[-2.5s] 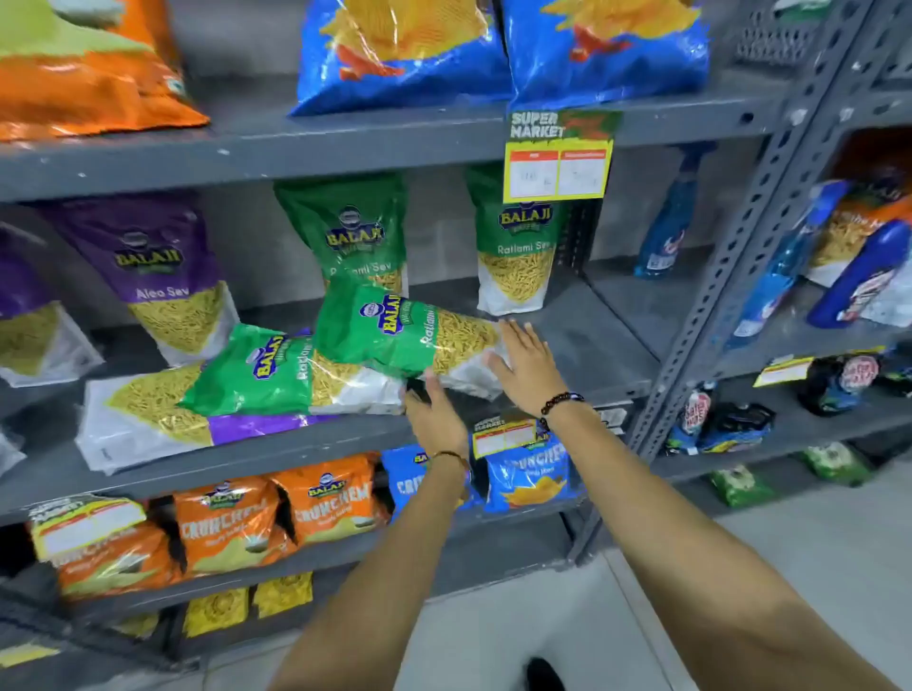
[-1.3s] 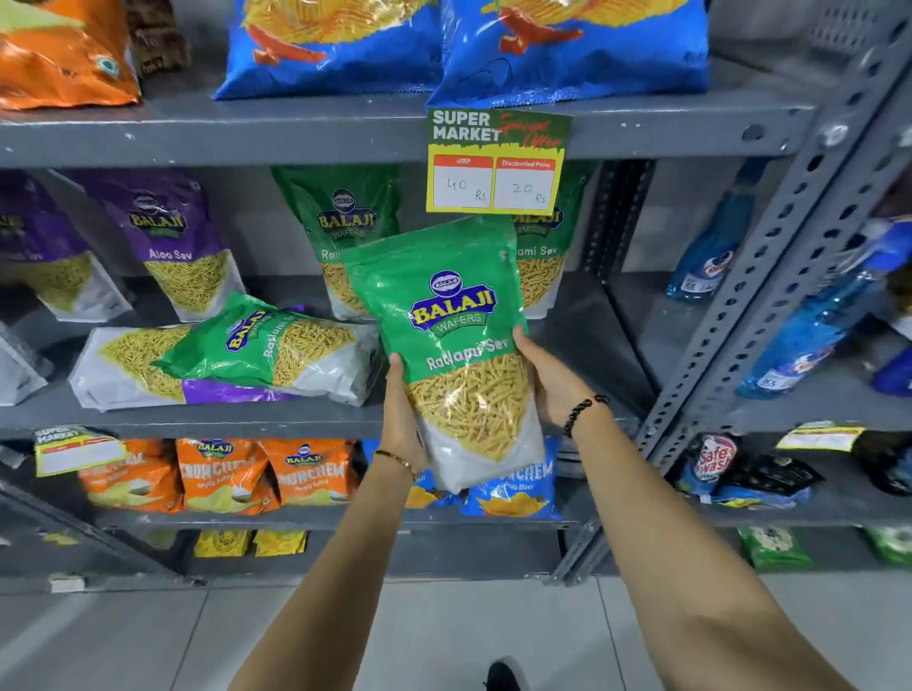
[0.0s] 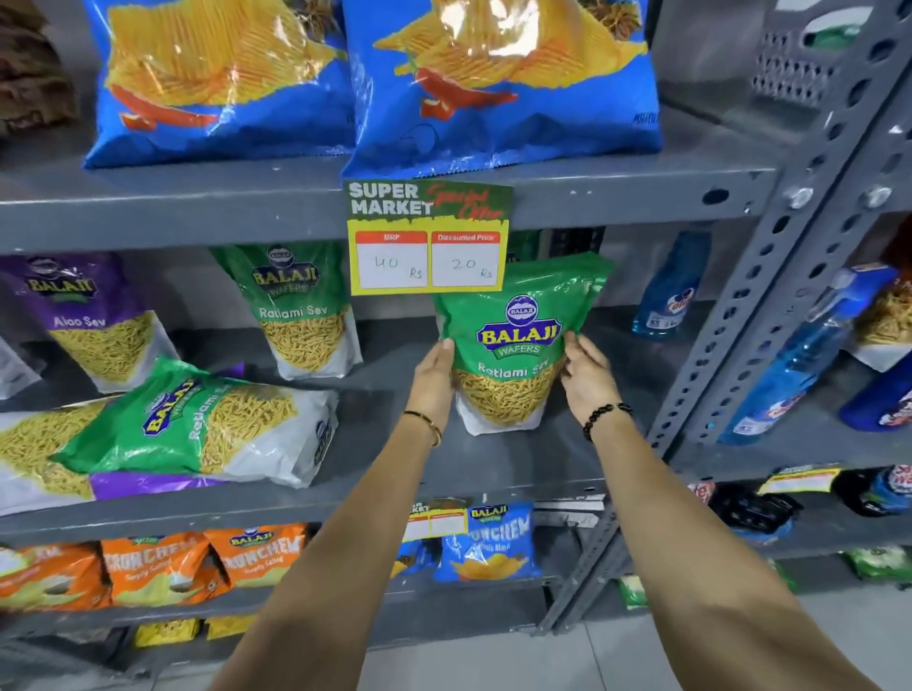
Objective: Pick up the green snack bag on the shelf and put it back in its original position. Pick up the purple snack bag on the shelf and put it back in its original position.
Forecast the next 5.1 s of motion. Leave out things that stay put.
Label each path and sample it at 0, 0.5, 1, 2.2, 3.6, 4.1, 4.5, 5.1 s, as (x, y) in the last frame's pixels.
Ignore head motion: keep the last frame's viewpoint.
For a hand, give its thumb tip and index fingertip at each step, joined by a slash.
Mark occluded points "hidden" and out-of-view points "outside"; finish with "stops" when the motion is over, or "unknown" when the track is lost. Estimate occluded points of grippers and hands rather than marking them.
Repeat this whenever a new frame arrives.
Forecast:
green Balaji Ratlami Sev bag: (200, 425) (200, 425) (200, 425) (177, 433) (293, 364) stops
purple Balaji Aloo Sev bag: (64, 463) (64, 463) (64, 463) (64, 463) (64, 463) (84, 449) (48, 461) (1, 475)
left hand: (453, 346)/(473, 342) (369, 416)/(383, 417) (195, 473)/(211, 487) (122, 447)/(187, 434) (232, 374)/(259, 368) (141, 388)/(133, 379) (50, 402)/(61, 406) (24, 476)/(61, 477)
right hand: (562, 339)/(555, 329) (533, 400)/(530, 402) (309, 410)/(331, 400) (248, 446)/(261, 447) (354, 383)/(363, 375) (337, 440)/(354, 436) (126, 498)/(107, 519) (70, 491)/(90, 503)

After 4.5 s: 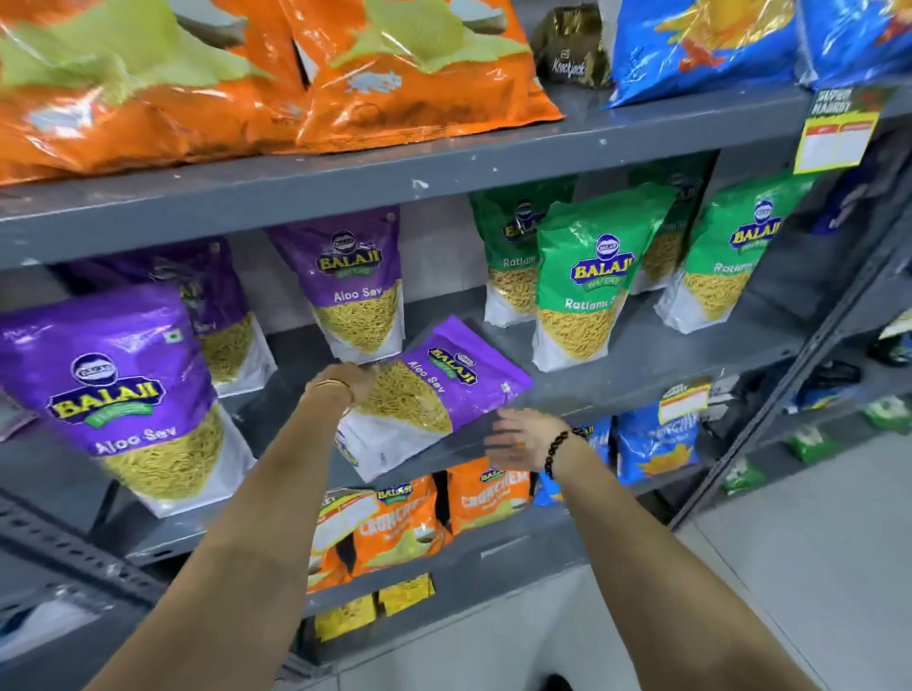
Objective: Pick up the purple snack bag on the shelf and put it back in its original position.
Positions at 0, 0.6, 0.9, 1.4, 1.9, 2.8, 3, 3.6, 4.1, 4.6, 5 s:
purple Balaji Aloo Sev bag: (425, 396) (433, 399) (438, 396) (433, 396) (383, 337) (378, 347) (374, 350) stops
left hand: (377, 359)/(356, 371) (403, 414)/(403, 421) (400, 449)/(418, 426) (400, 464)/(414, 416) (360, 395)/(346, 377) (377, 436)/(352, 426) (374, 440)/(349, 431) (371, 440)/(349, 430) (372, 440)/(349, 429) (367, 445)/(344, 428) (332, 449)/(305, 442)
right hand: (497, 413)/(490, 431) (466, 410)/(464, 425) (500, 417)/(487, 406) (519, 414)/(482, 392) (440, 346)/(444, 344) (415, 427)/(420, 392) (412, 430)/(419, 392) (410, 431)/(420, 396) stops

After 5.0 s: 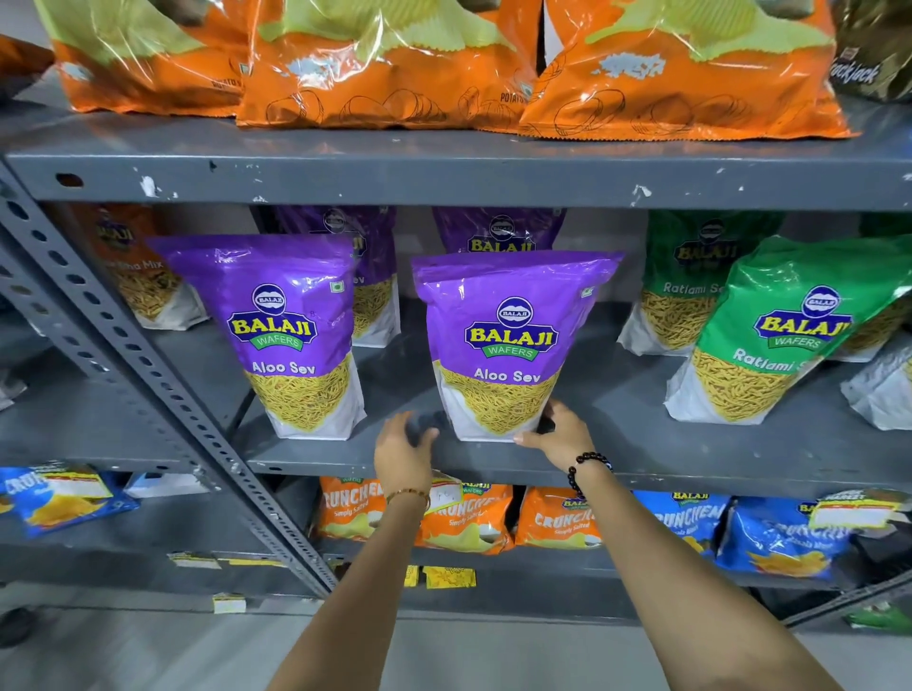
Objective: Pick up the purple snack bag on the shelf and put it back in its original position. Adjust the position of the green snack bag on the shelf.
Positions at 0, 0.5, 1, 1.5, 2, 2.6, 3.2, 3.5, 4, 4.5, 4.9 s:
left hand: (435, 428)/(412, 412) (358, 427)/(263, 431) (355, 427)/(275, 431) (366, 444)/(274, 444) (607, 485)/(551, 441) (709, 424)/(645, 387) (691, 440)/(659, 406) (696, 439)/(660, 409) stops
right hand: (513, 436)/(530, 406) (512, 438)/(528, 408) (512, 438)/(530, 411) (524, 456)/(570, 403) (708, 478)/(753, 454) (748, 420)/(777, 384) (748, 437)/(750, 409) (750, 442)/(753, 414) stops

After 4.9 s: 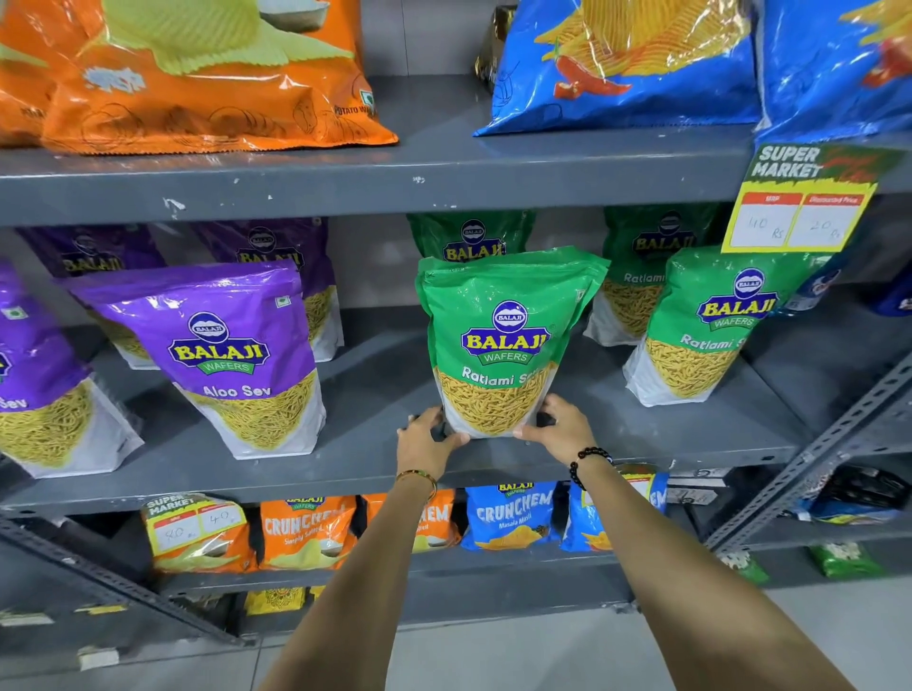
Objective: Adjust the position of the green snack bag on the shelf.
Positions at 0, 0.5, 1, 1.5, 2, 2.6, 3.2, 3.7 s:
left hand: (468, 432)/(449, 411) (503, 478)/(480, 447) (656, 425)/(613, 392) (667, 408)/(630, 377) (663, 424)/(630, 392) (663, 416)/(630, 393) stops
right hand: (511, 433)/(525, 408) (594, 460)/(618, 423) (703, 408)/(738, 377) (690, 404)/(705, 367) (701, 420)/(703, 380) stops

